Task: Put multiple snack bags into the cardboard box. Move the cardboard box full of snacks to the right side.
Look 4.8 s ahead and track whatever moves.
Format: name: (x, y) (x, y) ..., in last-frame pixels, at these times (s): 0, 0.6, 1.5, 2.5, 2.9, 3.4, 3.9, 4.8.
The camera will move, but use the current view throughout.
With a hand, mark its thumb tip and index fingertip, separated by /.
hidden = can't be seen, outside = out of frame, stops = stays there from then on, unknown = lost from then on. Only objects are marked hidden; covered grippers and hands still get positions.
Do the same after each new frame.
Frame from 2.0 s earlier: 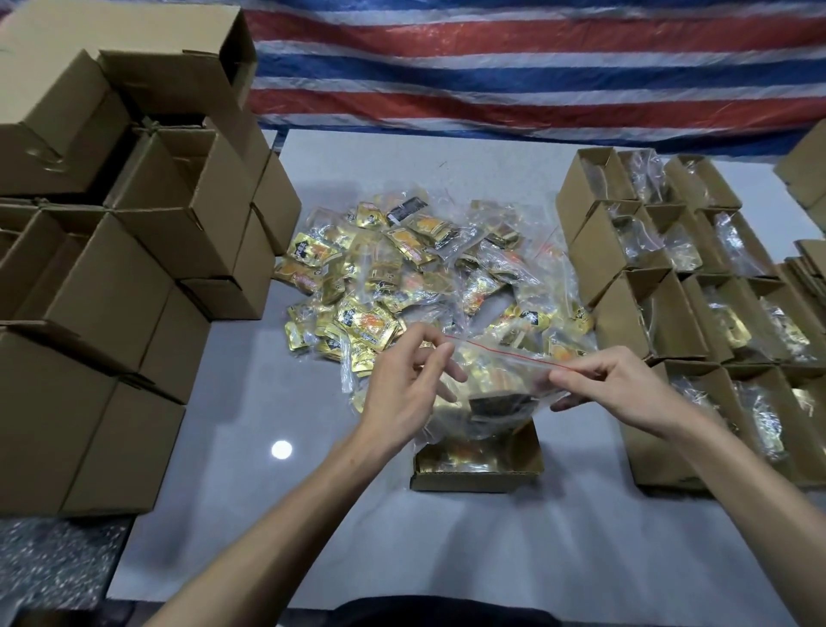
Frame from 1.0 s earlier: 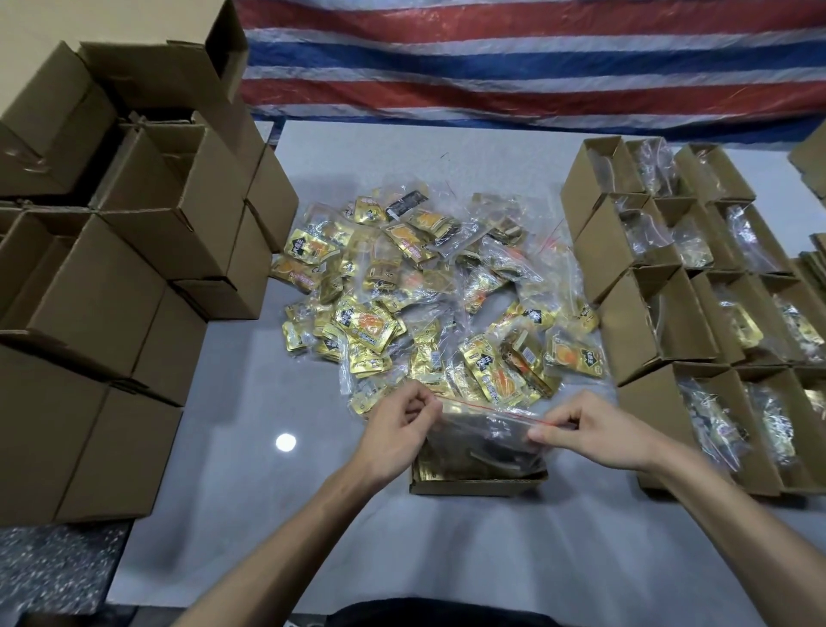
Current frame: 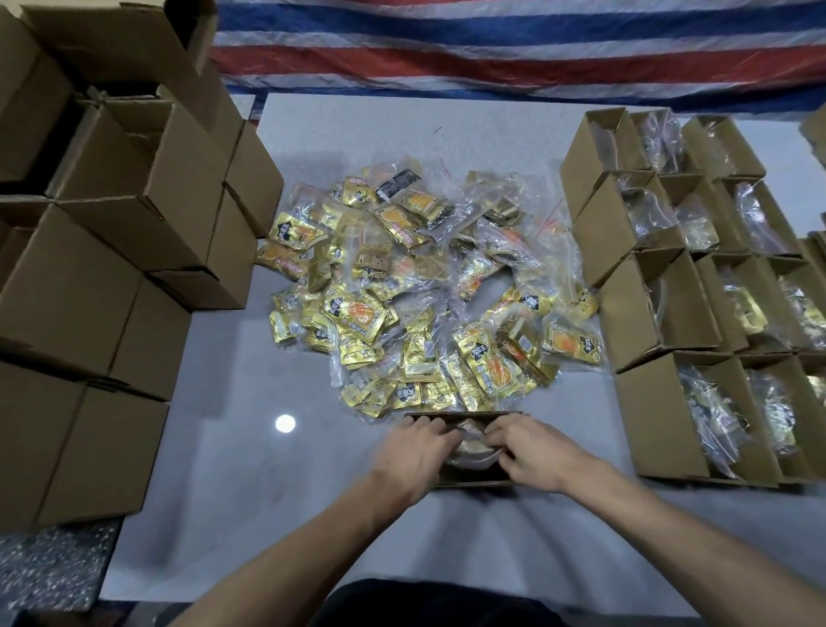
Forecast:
small open cardboard box: (470, 459) (470, 459) (464, 449) (565, 479) (611, 457) (625, 427) (627, 411) (627, 411)
clear zip bag of gold snack packets: (472, 447) (473, 455) (463, 451) (557, 475) (609, 450) (620, 417) (638, 407) (638, 407)
left hand: (434, 449)/(454, 434) (438, 474)/(442, 467) (420, 454)/(427, 443) (507, 451)/(500, 443) (544, 440)/(546, 441) (524, 442)/(539, 452) (503, 425)/(514, 438) (193, 248)/(174, 221)
right hand: (502, 451)/(483, 448) (492, 475)/(491, 475) (494, 430)/(495, 431) (627, 513)/(622, 525) (649, 518)/(646, 506) (647, 489)/(650, 487) (630, 481)/(624, 487) (364, 283)/(363, 310)

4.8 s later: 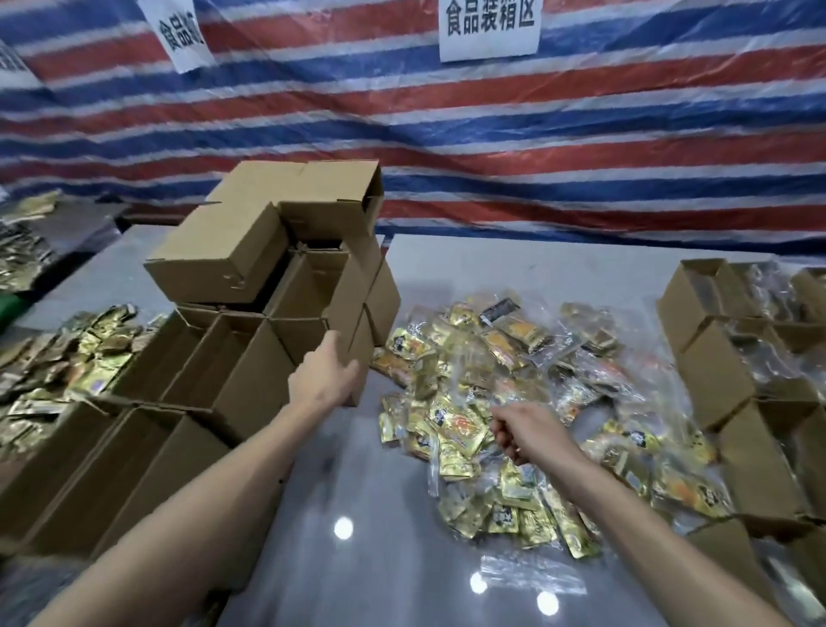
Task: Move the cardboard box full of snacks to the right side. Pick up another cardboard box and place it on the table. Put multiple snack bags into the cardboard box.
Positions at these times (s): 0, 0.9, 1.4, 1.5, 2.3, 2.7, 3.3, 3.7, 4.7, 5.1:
small open cardboard box: (319, 304) (318, 308) (417, 358) (456, 415) (541, 599) (577, 618) (583, 584) (583, 582) (556, 588) (570, 607)
clear zip bag of gold snack packets: (626, 482) (626, 482) (626, 482) (626, 482) (626, 482) (626, 482) (615, 467) (610, 473) (625, 459) (608, 473)
left hand: (355, 362)/(343, 340) (330, 317)/(320, 318) (410, 413)/(398, 410) (435, 454)/(424, 460) (494, 602)/(480, 619) (533, 602)/(508, 626) (535, 538)/(512, 572) (534, 536)/(513, 571) (506, 561)/(497, 574) (514, 560)/(511, 561)
right hand: (489, 407)/(488, 431) (503, 402)/(504, 428) (551, 411)/(535, 432) (565, 417)/(550, 437) (594, 591)/(623, 613) (610, 491)/(617, 474) (606, 468)/(630, 492) (594, 484)/(603, 469) (647, 408)/(640, 428) (633, 431)/(626, 450)

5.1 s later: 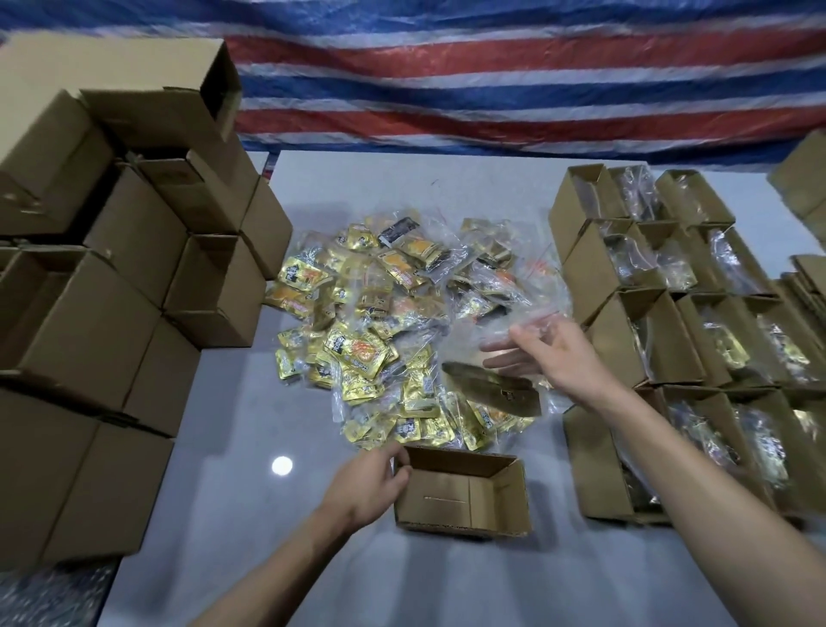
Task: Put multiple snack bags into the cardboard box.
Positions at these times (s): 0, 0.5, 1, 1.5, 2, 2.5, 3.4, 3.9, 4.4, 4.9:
clear zip bag of gold snack packets: (494, 372) (479, 416) (478, 444) (471, 461) (467, 460) (468, 457) (459, 494) (461, 487) (464, 497) (462, 497)
left hand: (408, 465)/(406, 465) (452, 435)/(453, 424) (445, 459)/(449, 465) (438, 471)/(444, 474) (443, 449)/(445, 456) (435, 437)/(447, 449) (433, 471)/(432, 468) (442, 469)/(426, 459) (428, 480)/(427, 457) (423, 470)/(434, 460)
right hand: (507, 329)/(503, 348) (489, 381)/(487, 385) (490, 420)/(489, 394) (493, 447)/(486, 440) (503, 449)/(502, 450) (515, 438)/(517, 452) (479, 476)/(478, 472) (488, 462)/(483, 456) (477, 464)/(469, 477) (469, 404)/(495, 367)

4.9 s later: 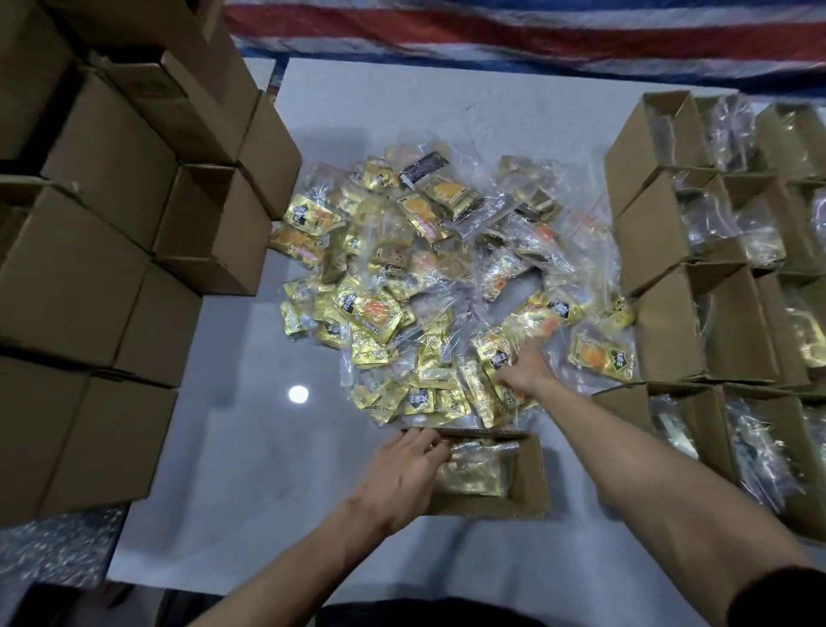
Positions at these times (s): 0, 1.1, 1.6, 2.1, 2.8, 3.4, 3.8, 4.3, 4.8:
clear zip bag of gold and orange snack packets: (503, 362) (534, 375) (515, 400) (469, 470) (502, 460) (478, 498) (472, 499) (480, 493) (483, 487)
left hand: (435, 458)/(448, 445) (451, 473)/(457, 466) (461, 453)/(463, 452) (464, 443)/(465, 431) (415, 432)/(439, 427) (483, 481)/(487, 492) (456, 468)/(474, 474) (452, 473)/(459, 466) (463, 495)/(458, 478)
right hand: (491, 379)/(524, 339) (542, 376)/(560, 356) (528, 390)/(527, 375) (483, 482)/(472, 425) (555, 430)/(550, 459) (473, 470)/(509, 482) (511, 518)/(508, 472) (518, 470)/(552, 486) (539, 484)/(535, 483)

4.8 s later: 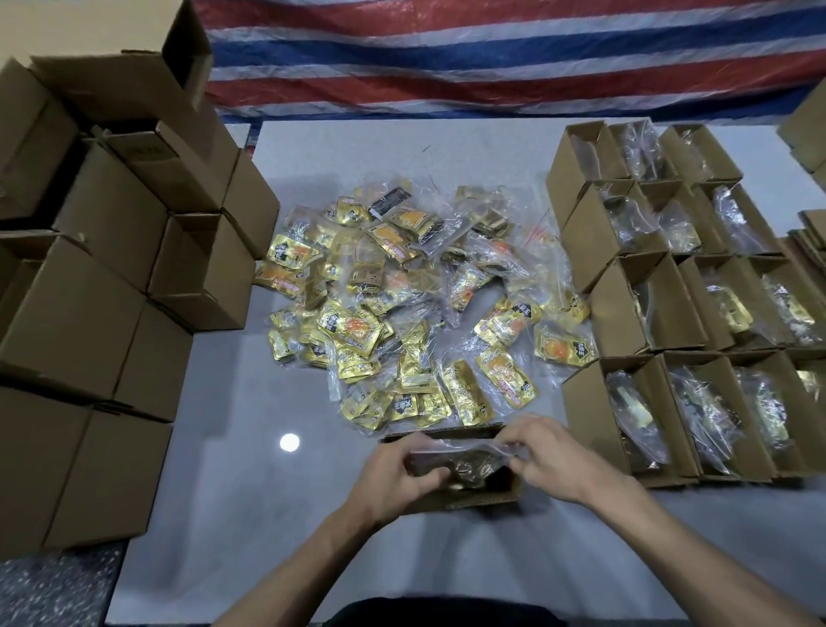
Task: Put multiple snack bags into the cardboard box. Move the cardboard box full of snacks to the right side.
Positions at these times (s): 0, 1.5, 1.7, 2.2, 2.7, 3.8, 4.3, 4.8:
small open cardboard box: (454, 472) (454, 472) (454, 472) (452, 466) (460, 470) (539, 343) (591, 226) (585, 215)
clear zip bag of gold and orange snack packets: (465, 464) (452, 467) (451, 469) (453, 469) (455, 468) (546, 333) (607, 220) (592, 215)
left hand: (446, 470)/(442, 458) (433, 459)/(428, 446) (423, 446)/(423, 446) (409, 489)/(410, 462) (399, 497)/(403, 497) (507, 291)/(472, 326) (516, 303)/(531, 301) (537, 341)/(504, 327)
right hand: (513, 454)/(511, 455) (465, 445)/(463, 435) (474, 452)/(450, 440) (477, 426)/(475, 398) (484, 437)/(474, 412) (548, 318)/(535, 328) (630, 206)/(613, 221) (614, 191)/(605, 199)

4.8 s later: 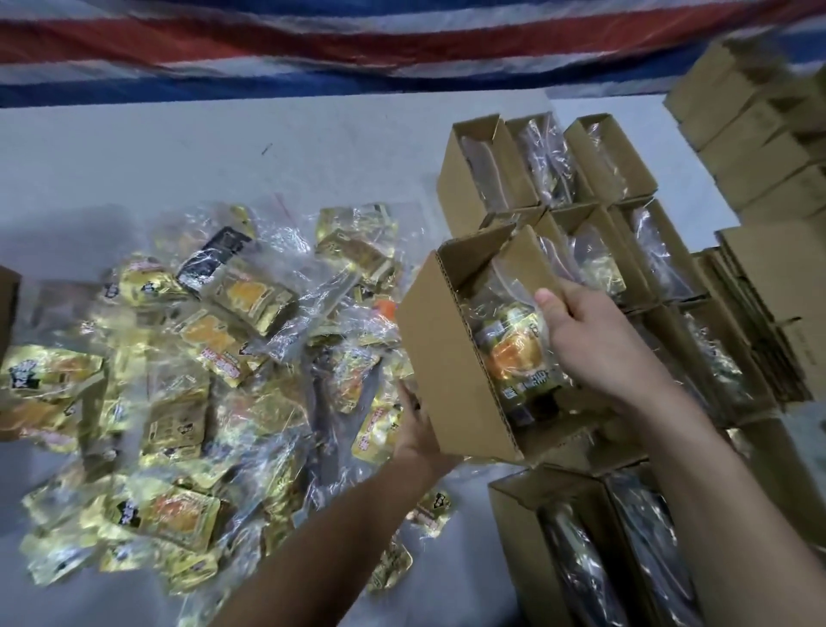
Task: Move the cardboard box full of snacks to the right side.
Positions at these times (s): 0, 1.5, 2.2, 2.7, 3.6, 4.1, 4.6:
small open cardboard box: (503, 346) (513, 399) (506, 413) (514, 417) (511, 433) stops
clear zip bag of gold and orange snack packets: (514, 346) (512, 397) (497, 405) (516, 410) (532, 443) stops
left hand: (452, 449)/(409, 417) (436, 400)/(433, 359) (447, 410)/(430, 400) (510, 424)/(494, 402) (103, 591)/(131, 568) outside outside
right hand: (540, 287)/(524, 285) (542, 354)/(538, 344) (533, 385)/(523, 359) (558, 414)/(553, 380) (267, 479)/(256, 476) (126, 623)/outside outside

